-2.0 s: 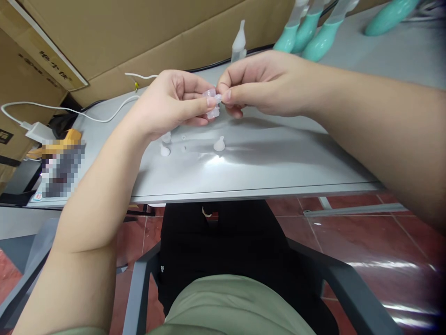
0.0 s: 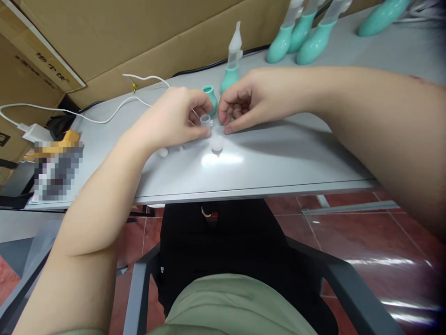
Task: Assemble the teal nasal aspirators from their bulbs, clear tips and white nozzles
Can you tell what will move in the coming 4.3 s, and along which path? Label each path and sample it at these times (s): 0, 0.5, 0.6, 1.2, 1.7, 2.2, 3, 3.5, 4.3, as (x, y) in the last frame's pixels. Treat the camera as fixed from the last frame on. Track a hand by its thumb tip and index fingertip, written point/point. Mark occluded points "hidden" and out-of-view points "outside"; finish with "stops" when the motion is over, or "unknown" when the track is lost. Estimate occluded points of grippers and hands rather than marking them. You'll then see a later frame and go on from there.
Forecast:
medium white nozzle: (217, 145) (217, 145) (216, 144) (219, 99) (213, 86) (211, 85) (210, 85) (209, 82) (212, 88)
left hand: (202, 133)/(207, 121) (214, 144)/(218, 145) (211, 143)/(213, 148) (217, 102)/(209, 114) (215, 106)/(204, 87) (209, 100)/(202, 103) (220, 97)/(205, 98) (226, 95)/(205, 95) (236, 96)/(209, 99)
right hand: (223, 130)/(222, 124) (219, 114)/(219, 111) (218, 114)/(219, 111) (207, 86)/(215, 95) (201, 100)/(213, 82) (205, 94)/(213, 83) (197, 97)/(218, 83) (206, 86)/(209, 83) (204, 88)/(221, 87)

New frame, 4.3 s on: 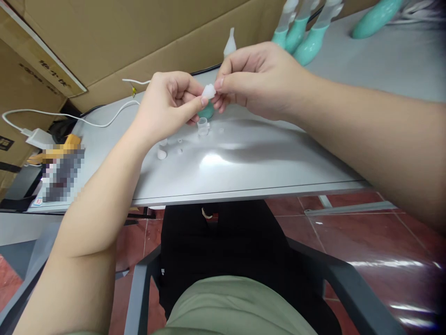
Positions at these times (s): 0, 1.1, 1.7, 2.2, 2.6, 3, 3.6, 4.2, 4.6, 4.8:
medium white nozzle: (208, 92) (205, 107) (206, 148) stops
large teal bulb: (224, 81) (224, 81) (224, 81) (224, 81) (243, 73) hidden (223, 73) (224, 77) (227, 80) (224, 82)
large clear connector tube: (229, 63) (229, 63) (229, 63) (229, 63) (249, 48) (268, 11) (242, 67) (246, 76) (251, 78) (250, 78)
large white nozzle: (230, 43) (230, 43) (230, 43) (230, 43) (258, 21) outside hidden hidden hidden hidden
medium white valve disc: hidden (221, 126) (221, 142) stops
left hand: (231, 100)/(205, 103) (202, 113)/(208, 114) (191, 147)/(207, 145) (193, 111)/(208, 116) (204, 88)/(211, 88) (241, 65)/(228, 54) (223, 94)/(215, 96) (231, 96)/(224, 103) (229, 94)/(221, 101) (233, 93)/(220, 101)
right hand: (201, 92)/(217, 91) (218, 125)/(220, 128) (226, 137)/(223, 136) unknown

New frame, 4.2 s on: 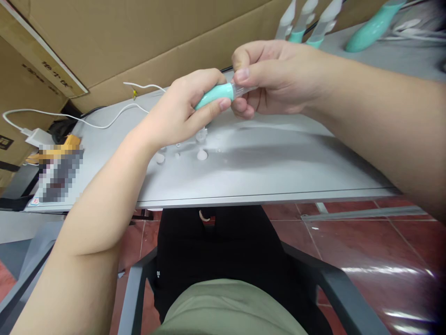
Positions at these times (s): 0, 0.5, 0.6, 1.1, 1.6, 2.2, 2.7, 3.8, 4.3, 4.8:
large teal bulb: (215, 96) (218, 98) (216, 98) (215, 79) (239, 99) (238, 108) stops
large clear connector tube: (240, 89) (244, 92) (244, 92) (241, 87) (258, 88) (268, 88) (223, 95) (223, 101) (220, 93) (222, 89)
large white nozzle: hidden hidden hidden (283, 55) (290, 52) (276, 55) hidden (244, 82) (247, 139) (244, 145)
left hand: (228, 105)/(221, 110) (226, 103)/(218, 108) (229, 102)/(218, 108) (217, 69)/(211, 47) (214, 88)/(228, 59) (212, 107)/(226, 86) (261, 102)/(257, 87) (234, 111)/(214, 114) (224, 105)/(220, 97) (240, 99)/(223, 93)
right hand: (217, 93)/(244, 75) (222, 96)/(242, 78) (228, 94)/(250, 73) (224, 85)/(221, 66) (251, 80)/(249, 79) (251, 80)/(251, 76) (221, 78)/(242, 62) (228, 102)/(244, 82) (244, 153)/(239, 146) (230, 97)/(237, 90)

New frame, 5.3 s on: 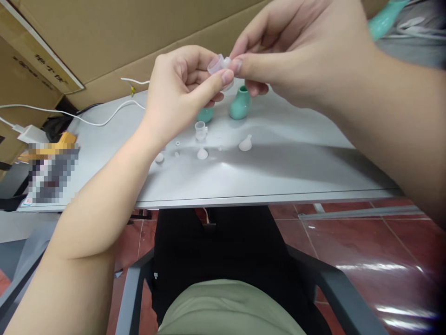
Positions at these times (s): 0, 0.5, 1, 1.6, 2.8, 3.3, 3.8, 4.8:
large clear connector tube: (220, 71) (228, 78) (231, 82) (236, 86) (231, 125) (235, 127) stops
large white nozzle: (245, 143) (245, 143) (245, 143) (245, 143) (245, 143) (245, 143) (238, 146) (227, 64)
large clear valve cap: (228, 61) (234, 66) (238, 70) (248, 73) hidden (246, 130) (248, 131) (256, 132)
left hand: (272, 67)/(222, 81) (250, 87)/(232, 78) (241, 78)/(235, 82) (248, 86)/(240, 85) (223, 133)/(229, 129) (224, 137)/(231, 125) (224, 138)/(237, 145) (229, 75)/(212, 65)
right hand: (210, 72)/(232, 68) (217, 89)/(236, 71) (220, 75)/(238, 78) (243, 82)/(246, 86) (253, 129)/(243, 125) (245, 125)/(242, 124) (250, 98)/(239, 99) (220, 70)/(229, 59)

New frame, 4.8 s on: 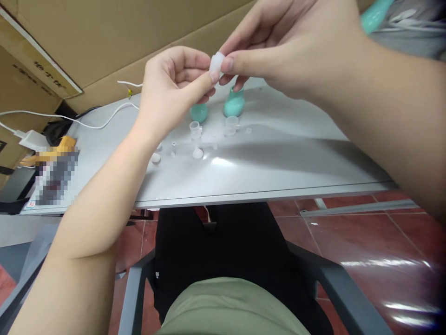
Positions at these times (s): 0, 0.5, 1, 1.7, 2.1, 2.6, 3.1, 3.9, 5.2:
large white nozzle: (217, 65) (217, 82) (215, 74) (212, 68) (214, 70) (218, 74) (219, 75) (239, 149) (240, 150)
left hand: (221, 75)/(204, 66) (225, 91)/(220, 89) (229, 67)/(211, 84) (223, 61)/(208, 80) (229, 68)/(209, 83) (244, 66)/(216, 86) (246, 79)/(216, 88) (226, 145)/(230, 152) (157, 152)/(171, 154)
right hand: (211, 71)/(219, 61) (209, 89)/(219, 78) (209, 78)/(209, 65) (213, 68)/(212, 69) (207, 78)/(219, 66) (213, 77)/(229, 60) (223, 73)/(229, 64) (250, 134)/(253, 138) unknown

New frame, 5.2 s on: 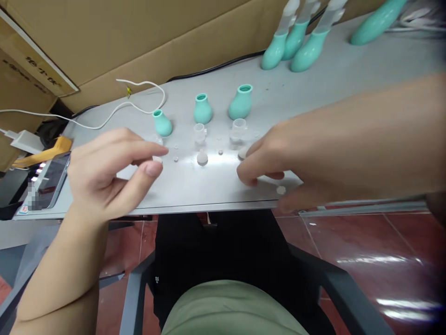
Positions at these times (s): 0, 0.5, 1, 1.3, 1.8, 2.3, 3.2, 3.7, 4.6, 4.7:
small white nozzle: (157, 159) (157, 159) (157, 159) (157, 159) (157, 159) (157, 159) (157, 159) (157, 159) (151, 140) (151, 120)
left hand: (160, 160)/(175, 161) (138, 171)/(163, 151) (201, 281)/(213, 268) (240, 222)/(245, 213) (220, 239)/(227, 231) (204, 243)/(211, 240) (207, 260)/(211, 258) (167, 138)/(165, 132) (156, 146)/(140, 143) (157, 128)/(138, 126)

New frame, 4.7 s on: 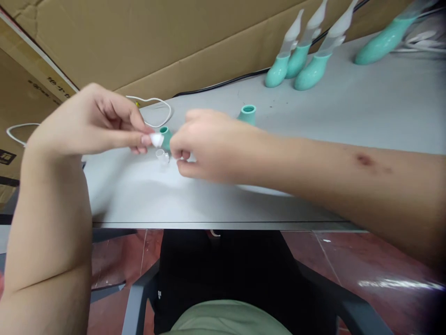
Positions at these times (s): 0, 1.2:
small white nozzle: (156, 140) (176, 119)
left hand: (162, 150)/(144, 143) (176, 132)/(167, 122)
right hand: (190, 156)/(190, 164) (156, 132)/(189, 126)

